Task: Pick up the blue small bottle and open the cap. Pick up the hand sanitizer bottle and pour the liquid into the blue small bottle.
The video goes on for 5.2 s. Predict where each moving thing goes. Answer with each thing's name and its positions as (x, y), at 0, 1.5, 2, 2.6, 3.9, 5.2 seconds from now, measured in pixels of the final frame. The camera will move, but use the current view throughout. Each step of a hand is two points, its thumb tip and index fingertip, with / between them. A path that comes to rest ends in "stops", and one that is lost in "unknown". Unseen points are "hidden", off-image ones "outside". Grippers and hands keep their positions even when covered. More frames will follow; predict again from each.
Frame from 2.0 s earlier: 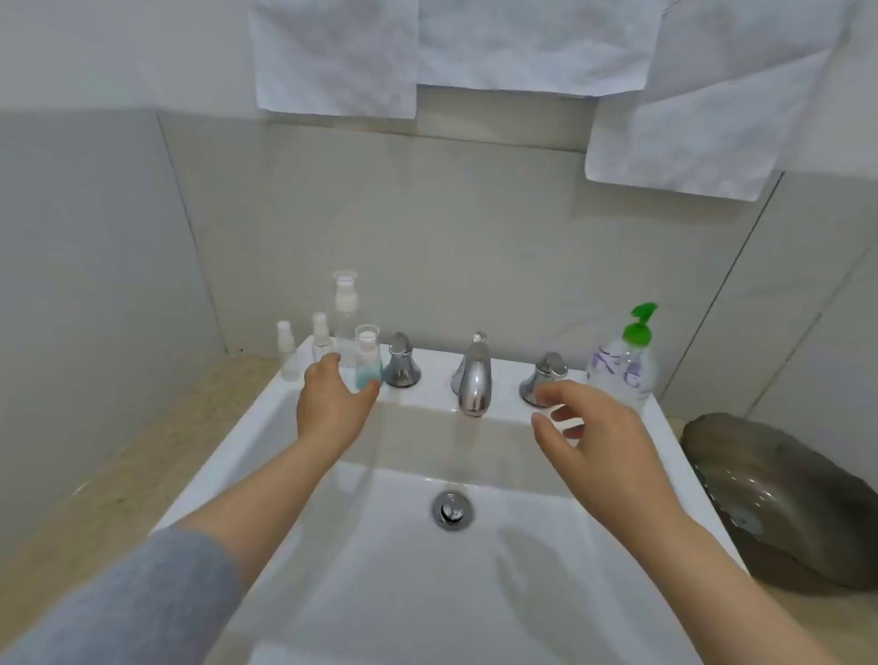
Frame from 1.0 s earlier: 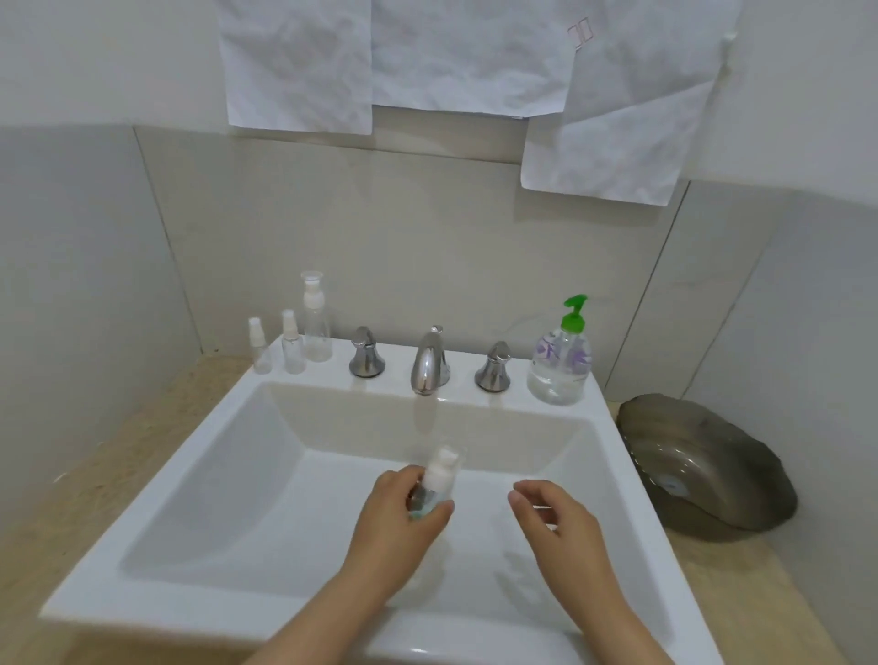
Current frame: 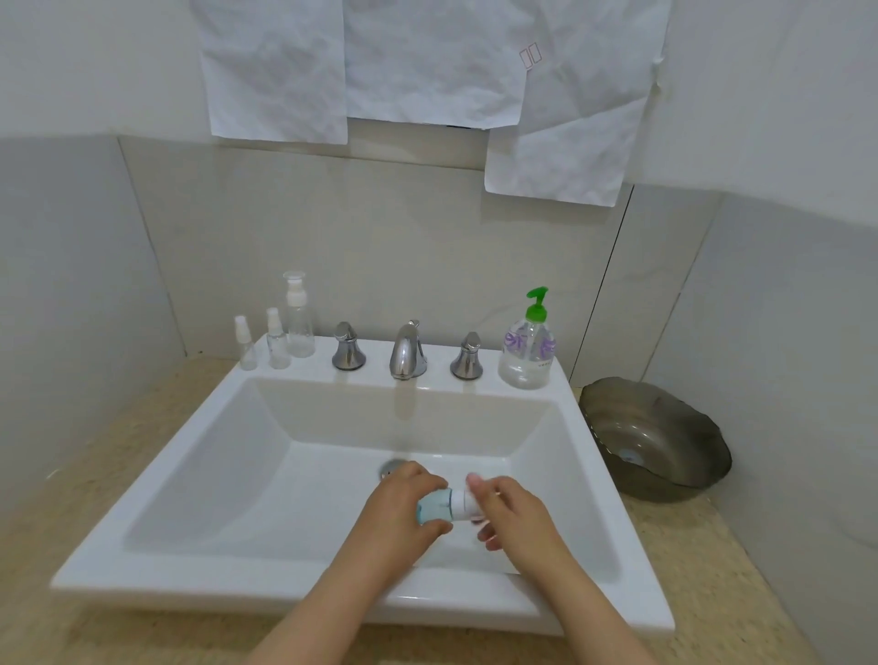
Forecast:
small blue bottle: (435, 506) (443, 503) (478, 484) (454, 459) stops
white pump cap: (468, 505) (545, 499) (611, 440) (568, 374) hidden (567, 379)
hand sanitizer bottle with green pump: (528, 351) (528, 351) (528, 351) (528, 351) (522, 357) (492, 476)
left hand: (456, 514)/(454, 479) (459, 514)/(452, 482) (490, 494)/(484, 476) (464, 469)/(455, 458) (463, 463)/(454, 452) (464, 463)/(454, 447)
right hand: (467, 477)/(468, 491) (532, 511)/(536, 476) (605, 447)/(615, 426) (563, 379)/(573, 368) (517, 325)/(527, 329) (497, 409)/(484, 432)

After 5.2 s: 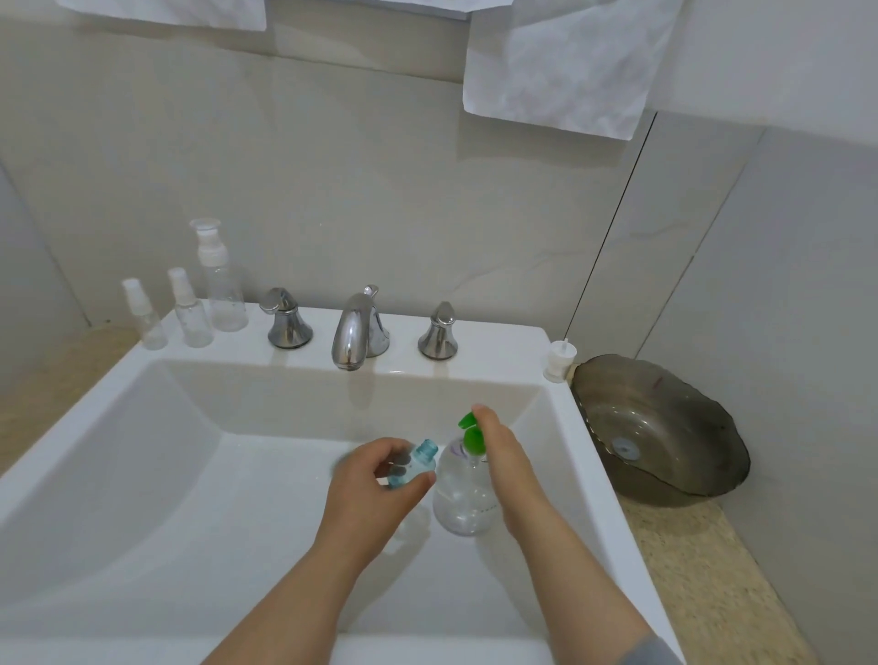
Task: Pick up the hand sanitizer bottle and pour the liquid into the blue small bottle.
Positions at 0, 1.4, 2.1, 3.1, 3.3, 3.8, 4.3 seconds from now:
small blue bottle: (413, 466) (422, 424) stops
left hand: (430, 474)/(418, 453) (443, 440)/(433, 411) (446, 440)/(438, 408) (437, 437)/(431, 405) stops
right hand: (474, 403)/(457, 432) (476, 403)/(457, 430) (475, 406)/(453, 431) (460, 415)/(439, 431) (459, 412)/(439, 433) (460, 410)/(436, 422) (462, 415)/(442, 430)

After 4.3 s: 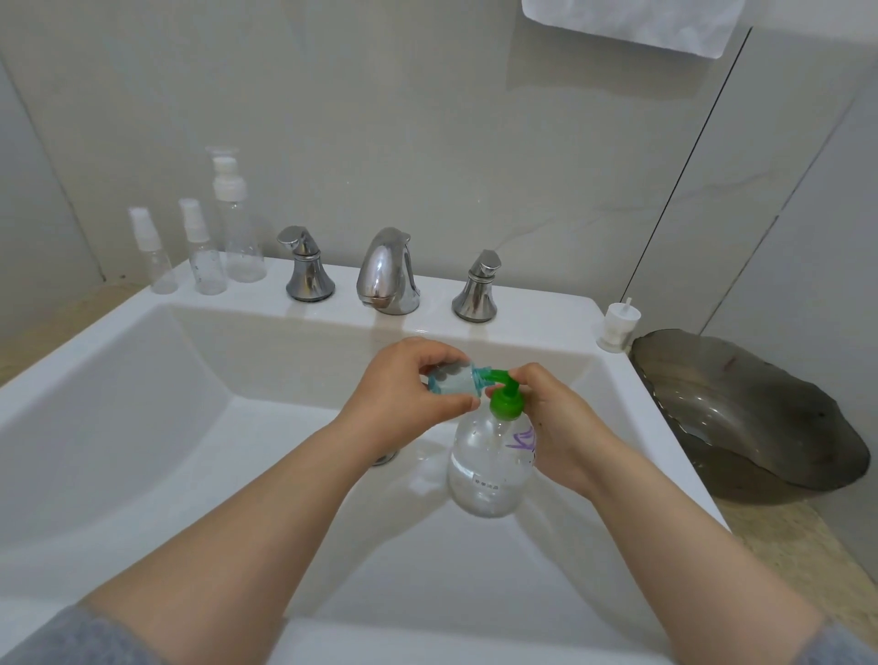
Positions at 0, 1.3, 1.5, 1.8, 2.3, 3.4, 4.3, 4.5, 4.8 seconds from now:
right hand: (504, 379)/(479, 397) (504, 371)/(474, 394) (503, 362)/(472, 392) (499, 366)/(473, 386) (503, 375)/(482, 385) (506, 367)/(479, 389) (506, 372)/(500, 361) (502, 368)/(500, 365) (502, 375)/(498, 375)

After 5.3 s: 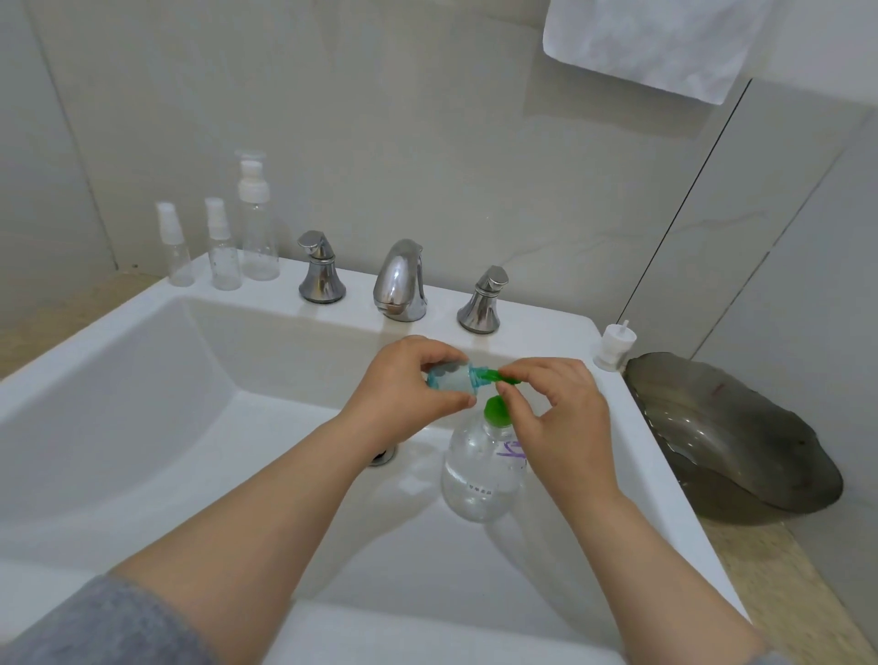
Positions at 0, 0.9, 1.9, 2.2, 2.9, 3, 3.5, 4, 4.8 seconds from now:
right hand: (503, 383)/(500, 374) (504, 379)/(505, 390) (506, 375)/(503, 381) (501, 385)/(500, 388) (507, 378)/(483, 386) stops

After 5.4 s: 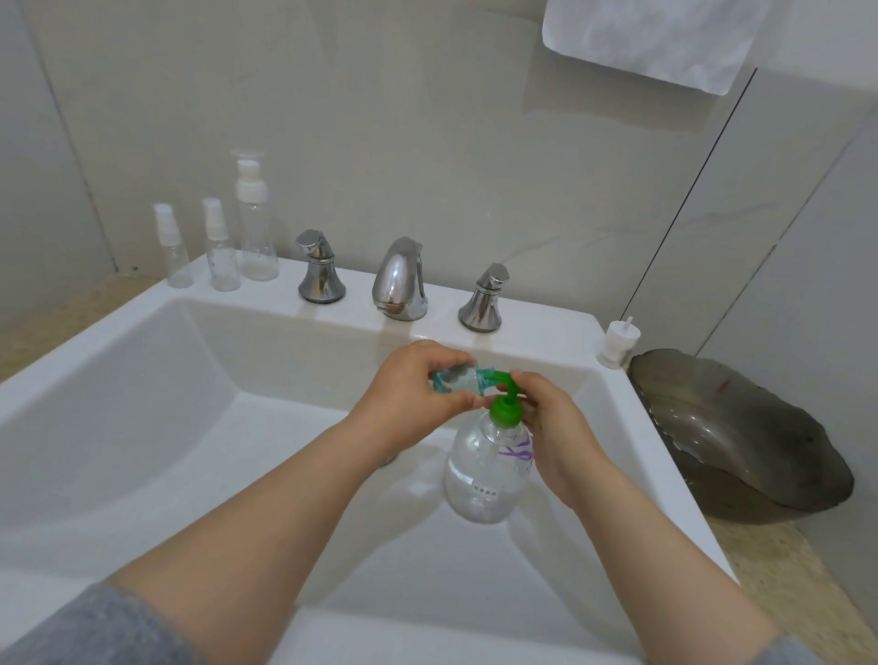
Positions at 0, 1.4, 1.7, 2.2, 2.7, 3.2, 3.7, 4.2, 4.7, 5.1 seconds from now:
left hand: (487, 397)/(478, 355) (481, 404)/(478, 366) (480, 408)/(478, 367) (483, 398)/(479, 356) (481, 405)/(477, 369) (485, 402)/(481, 365) (487, 400)/(480, 359) (483, 410)/(477, 372) (487, 401)/(483, 362) (486, 401)/(482, 362)
right hand: (510, 373)/(489, 384) (503, 386)/(484, 397) (504, 388)/(486, 399) (505, 374)/(477, 399) (502, 388)/(483, 395) (504, 377)/(479, 401) (507, 374)/(478, 398) (504, 388)/(487, 402) (507, 380)/(486, 409) (502, 382)/(480, 414)

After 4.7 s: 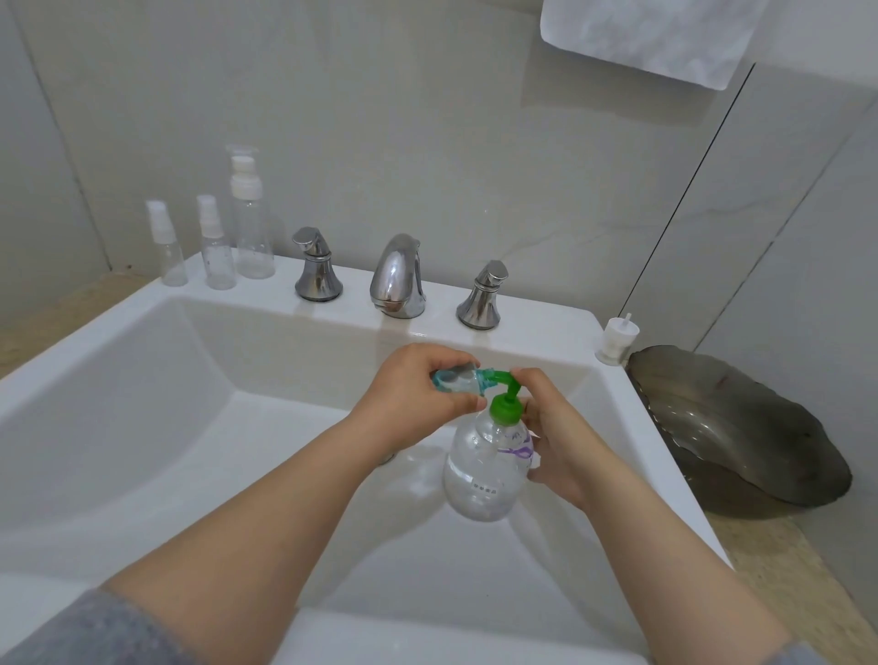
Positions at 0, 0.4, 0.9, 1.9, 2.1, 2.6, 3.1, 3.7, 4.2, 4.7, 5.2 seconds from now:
left hand: (486, 399)/(482, 360) (485, 399)/(481, 360) (481, 409)/(480, 375) (482, 397)/(484, 363) (482, 398)/(484, 364) (482, 403)/(486, 368) (483, 402)/(492, 372) (483, 396)/(489, 364) (483, 408)/(495, 380) (486, 396)/(495, 367) (485, 402)/(495, 371)

